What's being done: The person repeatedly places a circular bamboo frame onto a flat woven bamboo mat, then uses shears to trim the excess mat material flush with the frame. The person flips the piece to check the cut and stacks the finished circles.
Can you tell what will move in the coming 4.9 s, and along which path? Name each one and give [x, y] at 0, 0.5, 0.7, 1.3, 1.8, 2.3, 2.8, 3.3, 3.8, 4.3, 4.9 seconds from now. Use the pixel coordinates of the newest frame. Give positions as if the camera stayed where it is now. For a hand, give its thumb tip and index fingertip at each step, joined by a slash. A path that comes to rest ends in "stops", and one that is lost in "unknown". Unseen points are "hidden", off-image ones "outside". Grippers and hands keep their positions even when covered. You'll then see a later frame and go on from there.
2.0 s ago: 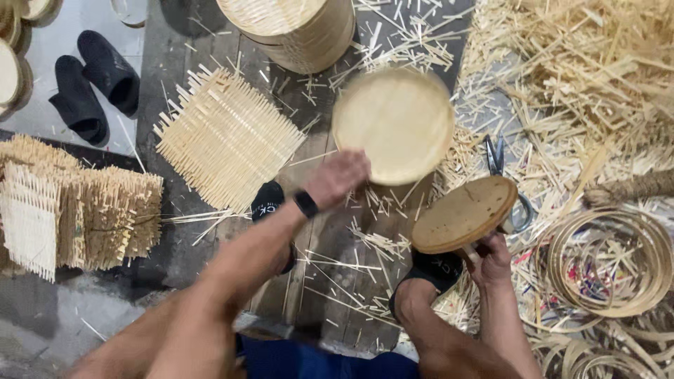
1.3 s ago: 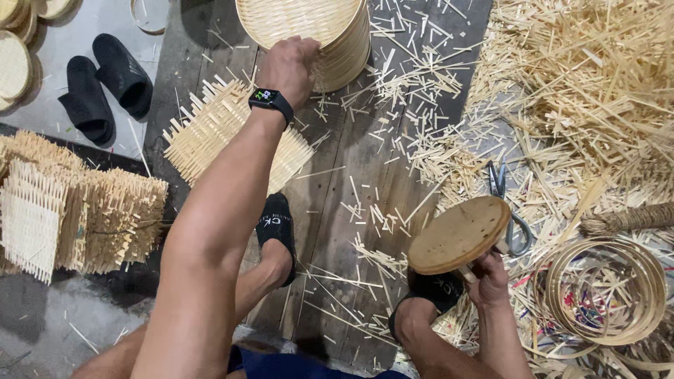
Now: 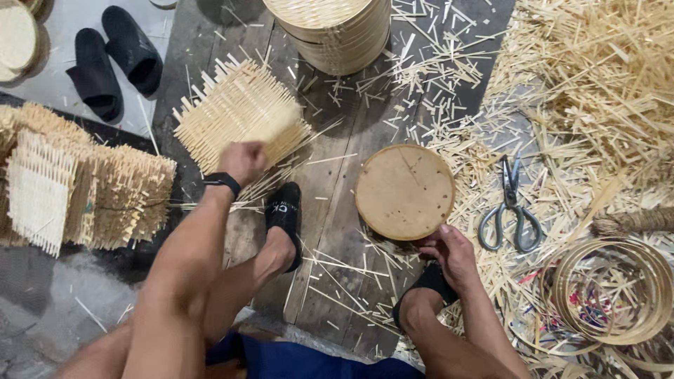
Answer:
woven bamboo mat: [244, 121] [401, 198] [409, 198] [407, 205] [409, 219] stops
thin bamboo hoop: hidden hidden hidden hidden [616, 308] [632, 310] [617, 311] outside outside [368, 299] [409, 249]
left hand: [264, 150]/[266, 142] [386, 250]/[402, 233] [391, 255]/[394, 245] [350, 193]/[346, 182] [307, 167]/[293, 153] [303, 160]/[287, 142] [319, 159]/[305, 139] [463, 243]/[473, 222] [474, 264]/[484, 247] [373, 183]/[383, 198] [347, 164]/[363, 195]
right hand: [444, 223]/[430, 225] [480, 214]/[454, 210] [446, 217]/[452, 210] [452, 229]/[461, 223] [571, 331]/[606, 341] [595, 331]/[593, 327] [609, 332]/[599, 326] outside [594, 370]/[623, 348] [354, 239]/[341, 232] [507, 265]/[475, 195]

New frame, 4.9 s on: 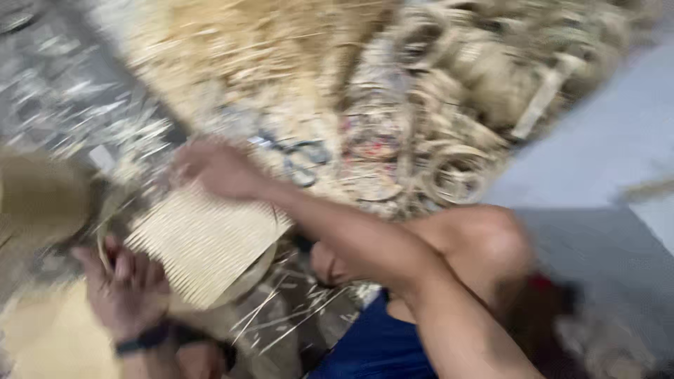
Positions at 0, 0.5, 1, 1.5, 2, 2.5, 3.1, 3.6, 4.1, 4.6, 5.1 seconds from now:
woven bamboo mat: [205, 242] [205, 242] [205, 242] [205, 242] [205, 242] [205, 242] [205, 242] [200, 203] [199, 211] stops
thin bamboo hoop: [190, 237] [196, 212] [181, 204] [212, 211] [215, 212] [215, 212] [218, 211] [216, 208] [214, 214] stops
left hand: [80, 250]/[120, 250] [101, 207]/[113, 230] [94, 223]/[109, 244] [177, 240]/[169, 238] [182, 241]/[172, 241] [184, 243]/[176, 243] [182, 240]/[179, 239] [178, 179]/[181, 176] [177, 185]/[183, 183] [172, 181]/[184, 187] [185, 192]/[184, 199]
right hand: [190, 181]/[158, 170] [213, 146]/[217, 172] [223, 138]/[235, 166] [236, 178]/[231, 163] [241, 178]/[241, 169] [239, 178]/[238, 171] [239, 176]/[241, 172] [230, 264]/[202, 235] [190, 179]/[187, 176] [195, 166]/[215, 167] [200, 146]/[207, 155]

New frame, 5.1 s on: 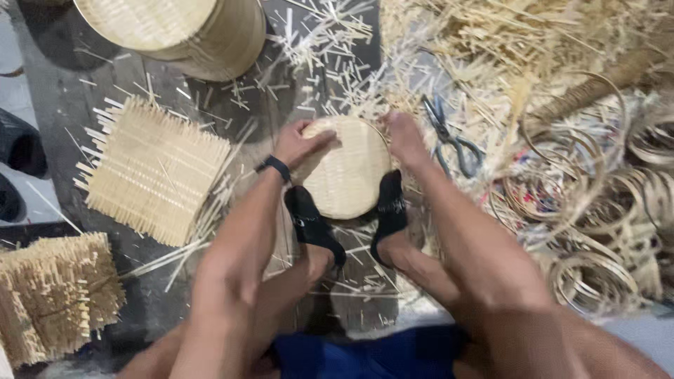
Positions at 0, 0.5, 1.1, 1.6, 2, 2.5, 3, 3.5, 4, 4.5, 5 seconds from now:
large metal shears: [445, 137] [445, 137] [443, 150] [413, 163] [418, 168] [408, 159] [400, 150] [405, 153] [405, 152] [411, 146] [406, 153]
left hand: [334, 128]/[323, 130] [330, 203]/[328, 195] [362, 198]/[347, 147] [361, 193]/[336, 146] [363, 191]/[337, 149] [375, 180]/[341, 146] [374, 198]/[360, 153] [360, 210]/[369, 164] [358, 214]/[373, 186] [374, 187]/[342, 158] [360, 207]/[343, 153]
right hand: [385, 99]/[377, 106] [466, 154]/[472, 146] [432, 180]/[439, 170] [390, 174]/[393, 188] [413, 184]/[434, 184] [414, 169]/[430, 157] [412, 162]/[428, 149] [415, 158]/[426, 145] [414, 159]/[428, 146] [421, 157]/[437, 146] [416, 162]/[433, 148]

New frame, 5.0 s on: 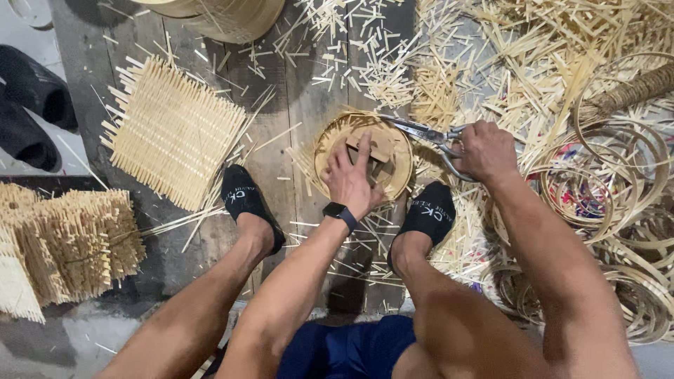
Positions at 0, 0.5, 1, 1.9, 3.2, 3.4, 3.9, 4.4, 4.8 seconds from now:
round wooden mold with handle: [363, 159] [365, 167] [365, 163] [364, 165] [369, 176] [374, 176] [367, 172] [370, 157] [370, 143]
woven bamboo mat: [363, 159] [365, 165] [365, 161] [364, 165] [369, 176] [374, 176] [368, 172] [370, 157] [370, 143]
thin bamboo hoop: [363, 159] [365, 165] [365, 163] [364, 165] [369, 176] [374, 176] [368, 172] [370, 157] [370, 143]
large metal shears: [438, 138] [427, 133] [417, 134] [414, 134] [485, 112] stops
left hand: [379, 192]/[366, 134] [358, 180]/[388, 150] [387, 191]/[387, 144] [395, 180]/[373, 134] [376, 122]/[367, 122] [384, 125]/[375, 121] [326, 161]/[322, 159] [327, 163]/[330, 157] [355, 183]/[357, 180]
right hand: [449, 149]/[470, 134] [436, 146]/[462, 128] [431, 150]/[453, 131] [430, 148]/[453, 130] [419, 164]/[433, 153] [405, 164]/[410, 165] [406, 175]/[408, 173] [414, 171]/[409, 168] [401, 175]/[399, 177]

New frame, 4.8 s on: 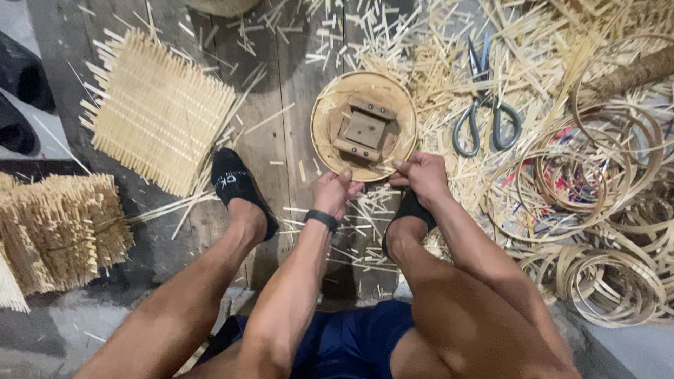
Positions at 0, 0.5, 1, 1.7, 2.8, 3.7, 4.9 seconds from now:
round wooden mold with handle: [364, 126] [383, 124] [457, 128] [445, 127] [397, 119] [362, 116] [359, 115]
woven bamboo mat: [364, 126] [371, 118] [328, 119] outside outside hidden hidden
woven bamboo mat: [160, 112] [160, 112] [160, 112] [160, 112] [160, 112] [157, 96] [172, 102]
thin bamboo hoop: [364, 126] [373, 118] [328, 119] outside outside hidden hidden
left hand: [349, 168]/[351, 165] [347, 126]/[343, 104] [276, 89]/[272, 90] [261, 42]/[275, 16] [340, 83]/[331, 59] [195, 123]/[185, 121] [167, 159]/[162, 161]
right hand: [396, 160]/[394, 162] [370, 153]/[407, 114] [489, 150]/[472, 113] [477, 147]/[464, 112] [448, 129]/[412, 94] [412, 140]/[401, 152] [412, 140]/[403, 143]

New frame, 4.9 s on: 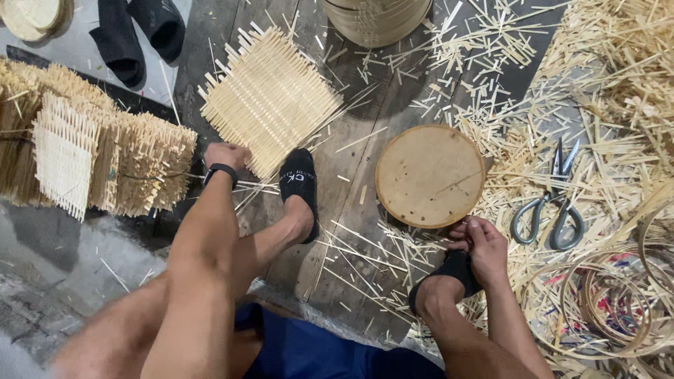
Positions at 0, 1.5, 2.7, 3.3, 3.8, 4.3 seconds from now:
woven bamboo mat: [270, 101] [421, 187] [439, 189] stops
thin bamboo hoop: [658, 258] [658, 258] [569, 202] [473, 212] [446, 180] [431, 183]
left hand: [245, 146]/[238, 145] [371, 176]/[367, 163] [510, 288]/[528, 270] [399, 137]/[404, 165] [382, 132]/[385, 143] [385, 158]/[380, 151]
right hand: [472, 218]/[460, 216] [464, 215]/[471, 206] [641, 262]/[630, 261] [606, 174]/[550, 201] [530, 197]/[529, 192] [488, 197]/[495, 186]

